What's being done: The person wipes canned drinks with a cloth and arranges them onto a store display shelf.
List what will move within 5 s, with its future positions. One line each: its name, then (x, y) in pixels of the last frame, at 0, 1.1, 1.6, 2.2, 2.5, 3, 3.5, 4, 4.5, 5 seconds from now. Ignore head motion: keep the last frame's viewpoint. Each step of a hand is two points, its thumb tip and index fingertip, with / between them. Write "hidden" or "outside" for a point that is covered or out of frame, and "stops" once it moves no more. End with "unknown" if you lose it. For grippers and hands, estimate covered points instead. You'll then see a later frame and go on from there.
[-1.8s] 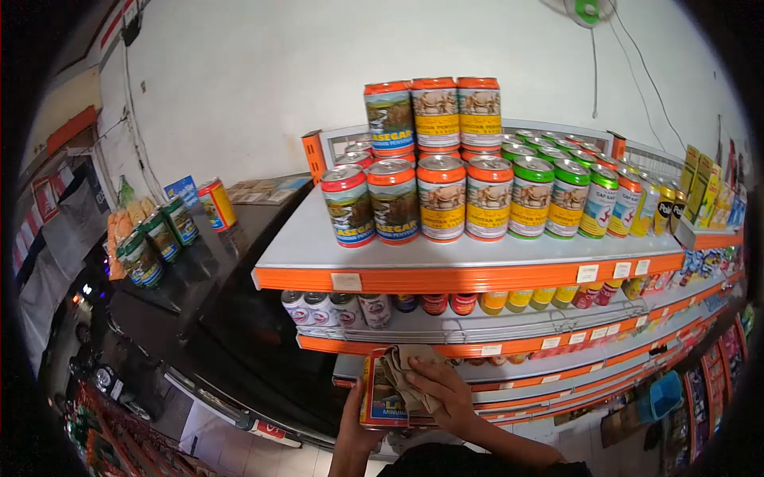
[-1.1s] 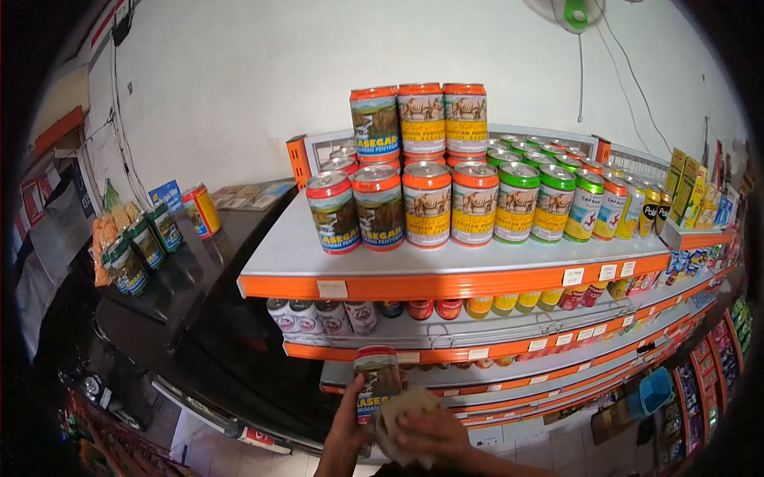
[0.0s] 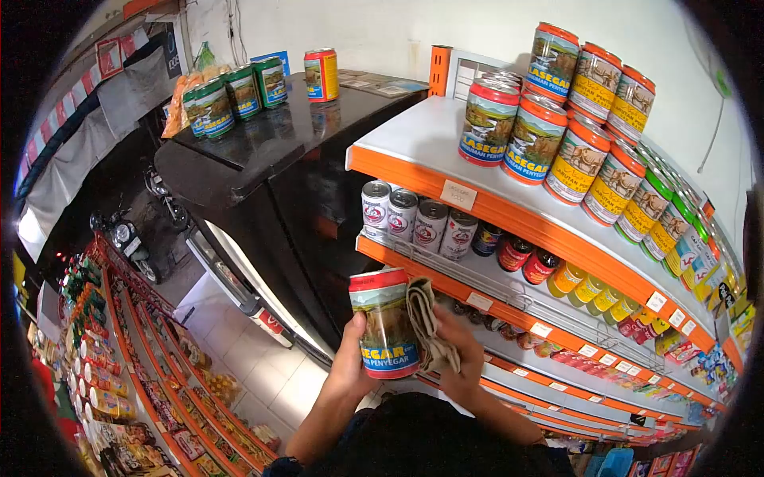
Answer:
red-topped Lasegar can: (384, 324) (452, 326) (453, 24) (499, 29) (503, 36) (508, 46) stops
beige wiping cloth: (430, 324) (496, 342) (511, 358) (514, 381) (516, 381) (512, 370) (499, 365) (475, 356) (416, 344) (431, 346)
left hand: (352, 308)/(396, 298) (456, 360)/(465, 302) (440, 3)/outside (493, 15)/(497, 14) unknown
right hand: (422, 354)/(432, 323) (487, 372)/(487, 353) (522, 379)/(515, 358) (524, 405)/(526, 378) (527, 397)/(527, 377) (518, 390)/(522, 368) (505, 385)/(510, 363) (491, 378)/(485, 350) (433, 357)/(422, 335) (430, 370)/(440, 341)

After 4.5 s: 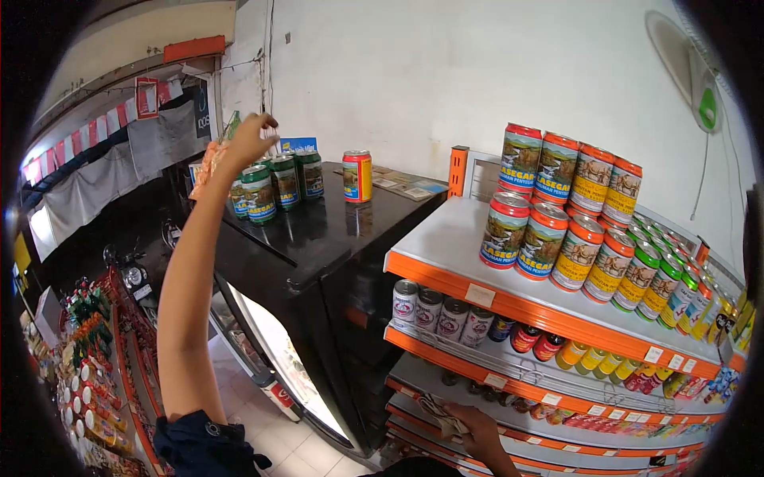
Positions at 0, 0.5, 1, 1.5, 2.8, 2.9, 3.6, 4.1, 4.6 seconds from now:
red-topped Lasegar can: (519, 157) (520, 160) (515, 136) (523, 152) stops
red-topped Lasegar can: (357, 176) (357, 176) (357, 176) (357, 176) (357, 176) (358, 177) (363, 140) (438, 367) (485, 390)
beige wiping cloth: (443, 417) (455, 418) (504, 416) (513, 420) (491, 421) (488, 420) (491, 418) (488, 378) (536, 388)
left hand: (276, 139)/(273, 125) (515, 158)/(480, 138) (527, 143)/(512, 127) (535, 158)/(520, 142) (374, 155)/(351, 128) (370, 157)/(340, 134) (385, 136)/(345, 109) (460, 392)/(452, 349) (508, 419)/(511, 373)
right hand: (457, 427)/(448, 409) (455, 438)/(463, 413) (512, 428)/(511, 414) (512, 433)/(519, 421) (497, 434)/(502, 420) (494, 433)/(500, 420) (499, 433)/(500, 419) (502, 400)/(502, 376) (529, 418)/(536, 392)

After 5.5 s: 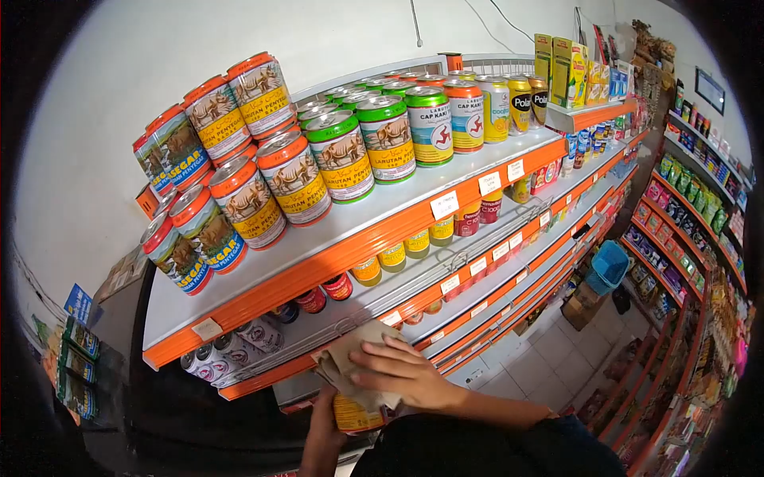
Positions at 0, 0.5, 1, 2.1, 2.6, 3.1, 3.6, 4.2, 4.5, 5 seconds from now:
red-topped Lasegar can: (355, 403) (331, 381) (329, 372) (319, 363) (318, 372) (319, 368) (307, 376) (317, 381) (326, 393) hidden
beige wiping cloth: (356, 361) (365, 384) (366, 406) (363, 380) (354, 418) (336, 404) (339, 371) (353, 424) (369, 393) (364, 406)
left hand: (314, 370)/(343, 358) (303, 377)/(326, 360) (309, 377)/(332, 362) (292, 366)/(321, 345) (294, 413)/(318, 362) (297, 382)/(328, 361) (277, 383)/(305, 359) (290, 380)/(323, 362) (299, 396)/(324, 372) unknown
right hand: (384, 391)/(356, 375) (379, 402)/(361, 384) (391, 423)/(371, 421) (385, 398)/(367, 392) (382, 437)/(359, 436) (370, 428)/(342, 425) (367, 409)/(343, 396) (378, 440)/(356, 436) (383, 414)/(363, 399) (389, 432)/(358, 413)

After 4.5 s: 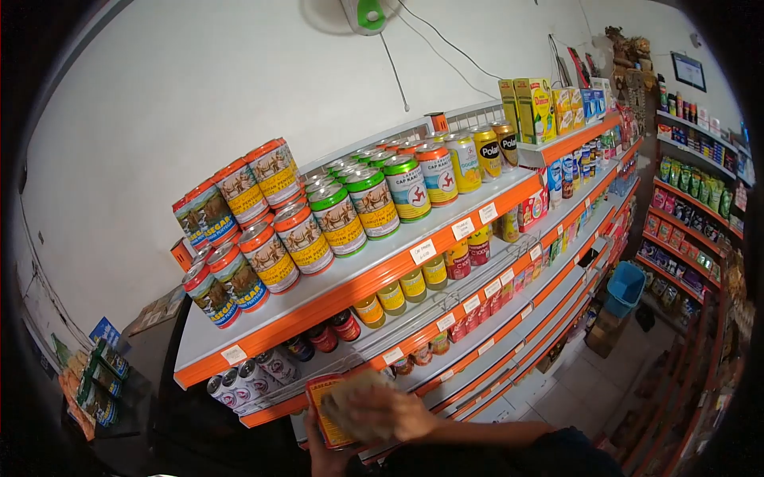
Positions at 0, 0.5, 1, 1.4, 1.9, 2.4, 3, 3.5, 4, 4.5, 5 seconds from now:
red-topped Lasegar can: (332, 411) hidden hidden hidden hidden hidden (294, 430) (303, 411) (293, 426) (295, 439) (336, 458)
beige wiping cloth: (362, 403) (354, 410) (352, 409) (339, 410) (343, 424) (355, 424) (343, 410) (333, 398) (301, 409) (322, 443) (310, 418)
right hand: (374, 423)/(356, 407) (375, 434)/(349, 416) (368, 431)/(346, 414) (353, 440)/(334, 431) (363, 452)/(344, 450) (381, 459)/(359, 457) (335, 423)/(319, 406) (342, 404)/(333, 393) (321, 427)/(295, 414) (352, 461)/(325, 456) (337, 438)/(311, 432)

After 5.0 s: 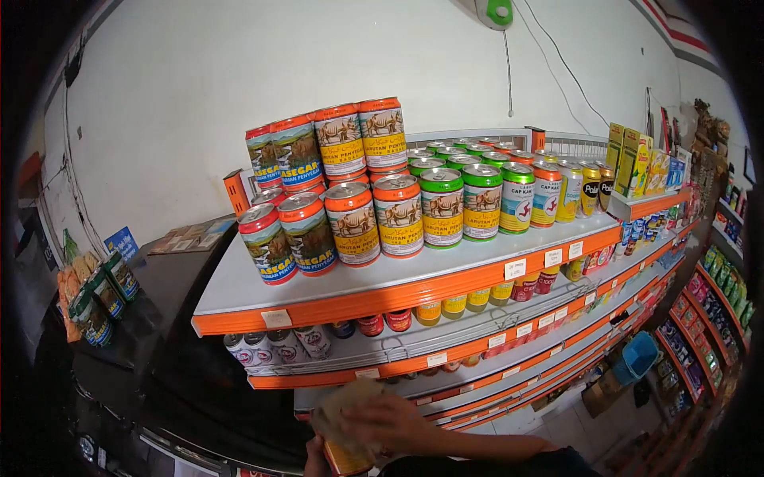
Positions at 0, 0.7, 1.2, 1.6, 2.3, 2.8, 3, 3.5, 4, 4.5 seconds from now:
red-topped Lasegar can: (343, 447) (326, 412) (303, 429) (300, 434) (326, 433) (336, 443) (328, 440) (304, 416) (312, 410) (339, 410)
beige wiping cloth: (347, 411) (370, 427) (324, 435) (324, 427) (373, 428) (348, 428) (356, 443) (352, 442) (371, 437) (402, 384)
left hand: (313, 431)/(333, 426) (315, 421)/(317, 394) (286, 435)/(315, 424) (274, 431)/(301, 418) (355, 437)/(300, 408) (312, 428)/(343, 421) (316, 435)/(341, 426) (293, 416)/(298, 395) (314, 418)/(305, 392) (359, 427)/(315, 396)
right hand: (368, 437)/(347, 428) (384, 447)/(370, 435) (356, 453)/(328, 452) (349, 445)/(322, 438) (377, 424)/(367, 416) (364, 456)/(351, 447) (363, 455)/(350, 447) (363, 457)/(350, 453) (376, 443)/(368, 428) (405, 412)/(396, 395)

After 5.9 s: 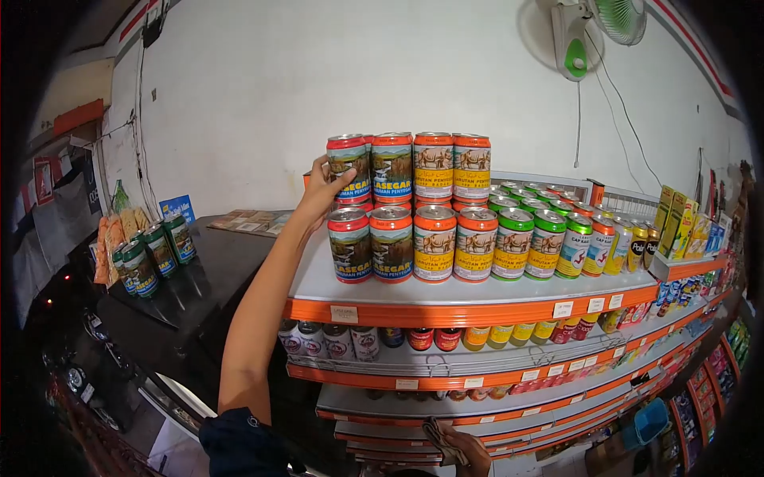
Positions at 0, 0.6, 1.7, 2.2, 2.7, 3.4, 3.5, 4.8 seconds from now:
beige wiping cloth: (445, 441) (431, 445) (422, 443) (314, 377) (269, 268) (269, 270) (268, 273) (327, 411)
green-topped Lasegar can: (138, 268) (138, 268) (138, 268) (138, 268) (138, 268) (123, 250) (118, 245) (253, 375)
left hand: (353, 170)/(335, 156) (359, 196)/(339, 184) (349, 194)/(343, 192) (187, 388)/(188, 376) (135, 268)/(118, 263) (123, 243)/(119, 243) (115, 236)/(121, 237) (208, 375)/(256, 340)
right hand: (456, 450)/(451, 437) (442, 453)/(437, 442) (430, 457)/(429, 438) (338, 378)/(311, 361) (281, 266)/(275, 262) (284, 271)/(273, 264) (286, 275)/(272, 266) (327, 417)/(321, 400)

